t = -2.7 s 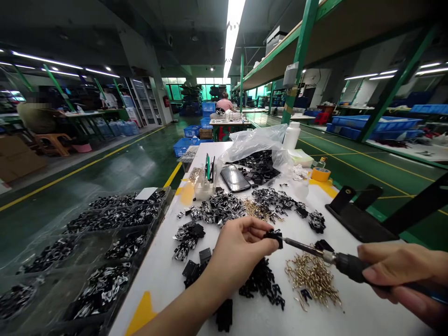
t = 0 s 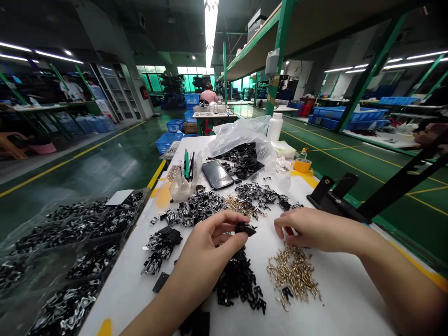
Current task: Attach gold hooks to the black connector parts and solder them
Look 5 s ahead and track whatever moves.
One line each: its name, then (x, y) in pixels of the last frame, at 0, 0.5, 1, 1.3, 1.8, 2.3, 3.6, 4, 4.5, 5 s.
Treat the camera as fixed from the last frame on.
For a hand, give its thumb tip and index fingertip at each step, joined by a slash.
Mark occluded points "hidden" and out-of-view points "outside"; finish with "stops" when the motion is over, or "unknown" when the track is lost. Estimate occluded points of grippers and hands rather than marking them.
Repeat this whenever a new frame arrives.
black and silver connector part: (245, 230) (243, 226) (234, 216) (243, 222) (248, 228) (247, 225) (250, 228) (252, 230) (252, 231) (254, 235)
small gold hook: hidden hidden hidden hidden (262, 228) (256, 217) (253, 218) (255, 218) hidden hidden
left hand: (249, 232)/(249, 224) (241, 219)/(244, 222) (236, 219)/(232, 204) (246, 226)/(244, 208) (251, 228)/(253, 215) (249, 227)/(249, 214) (257, 239)/(252, 222) (260, 247)/(255, 225) (249, 226)/(258, 218) (249, 230)/(256, 223)
right hand: (292, 239)/(285, 242) (289, 236)/(290, 245) (286, 239)/(287, 244) (270, 233)/(277, 238) (263, 228)/(263, 227) (266, 219)/(261, 222) (260, 224)/(259, 229) (258, 221)/(263, 222) (267, 229)/(259, 229) (267, 233)/(261, 238)

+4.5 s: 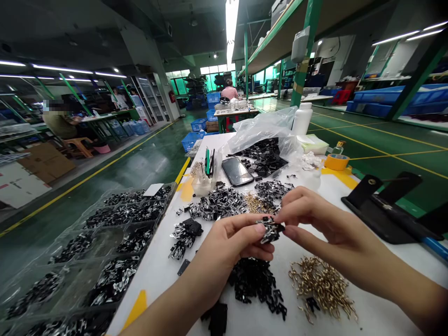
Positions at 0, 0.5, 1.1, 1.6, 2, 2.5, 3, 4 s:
black and silver connector part: (271, 231) (273, 234) (268, 227) (269, 230) (272, 230) (270, 230) (271, 238) (246, 236)
left hand: (268, 225)/(278, 217) (267, 228)/(276, 222) (274, 238)/(275, 211) (271, 242)/(278, 216) (267, 239)/(275, 214) (272, 242)/(276, 217) (268, 247)/(282, 224) (254, 234)/(250, 244)
right hand: (288, 230)/(279, 229) (288, 234)/(281, 238) (289, 229)/(276, 230) (288, 235)/(277, 236) (294, 239)/(286, 241) (295, 240)/(278, 240) (285, 237)/(282, 241) (308, 211)/(302, 200)

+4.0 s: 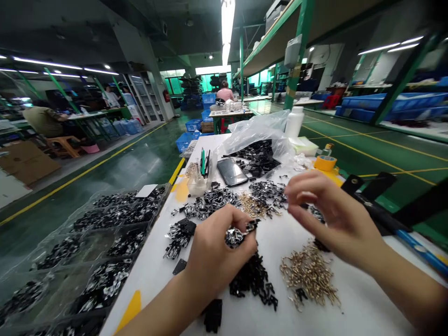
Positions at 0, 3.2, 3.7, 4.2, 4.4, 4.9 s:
blue-handled soldering iron: (386, 221) hidden (423, 250) (394, 225) stops
black and silver connector part: (239, 234) (256, 239) (250, 242) (248, 223) (239, 217) (238, 214)
left hand: (247, 233)/(243, 241) (257, 243)/(249, 245) (255, 243)/(255, 244) (254, 225)/(243, 218) (251, 215)/(245, 210) (243, 212)/(243, 198)

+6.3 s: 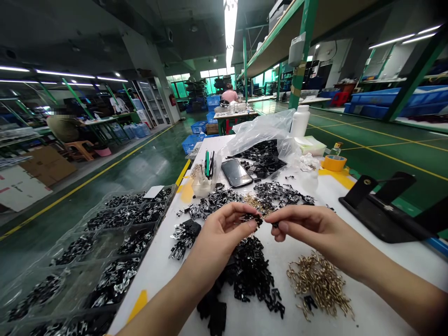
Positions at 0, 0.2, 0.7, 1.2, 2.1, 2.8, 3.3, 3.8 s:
black and silver connector part: (252, 219) (252, 219) (257, 225) (265, 234) (268, 238) (272, 255) (274, 254) (266, 235)
small black hook: (275, 225) (274, 226) (283, 222) (270, 232) hidden hidden hidden hidden
left hand: (259, 221)/(258, 214) (260, 220)/(259, 210) (266, 229)/(264, 222) (274, 241)/(267, 236) (271, 237)/(268, 231) (279, 247)/(275, 241) (277, 236)/(260, 240) (272, 241)/(272, 226)
right hand: (277, 225)/(266, 224) (275, 228)/(265, 222) (283, 223)/(285, 223) (272, 231)/(274, 237) (276, 232)/(277, 242) (284, 243)/(276, 246) (281, 240)/(279, 250) (272, 228)/(281, 238)

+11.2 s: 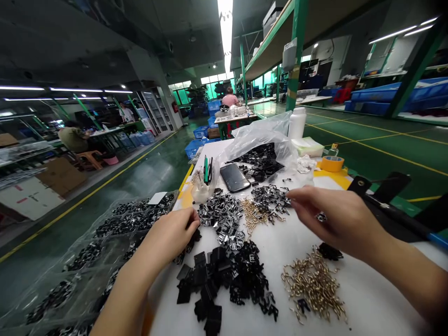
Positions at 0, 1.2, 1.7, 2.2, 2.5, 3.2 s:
black and silver connector part: hidden (262, 244) (246, 228) (254, 233) (258, 235) (243, 242)
left hand: (200, 219)/(198, 228) (268, 244)/(272, 233) (253, 233)/(259, 220) (259, 237)/(266, 226) (259, 238)/(267, 228) (252, 233)/(261, 230)
right hand: (297, 208)/(290, 203) (261, 250)/(259, 245) (288, 217)/(288, 224) (286, 219)/(289, 224) (285, 219)/(285, 226) (266, 227)/(267, 228)

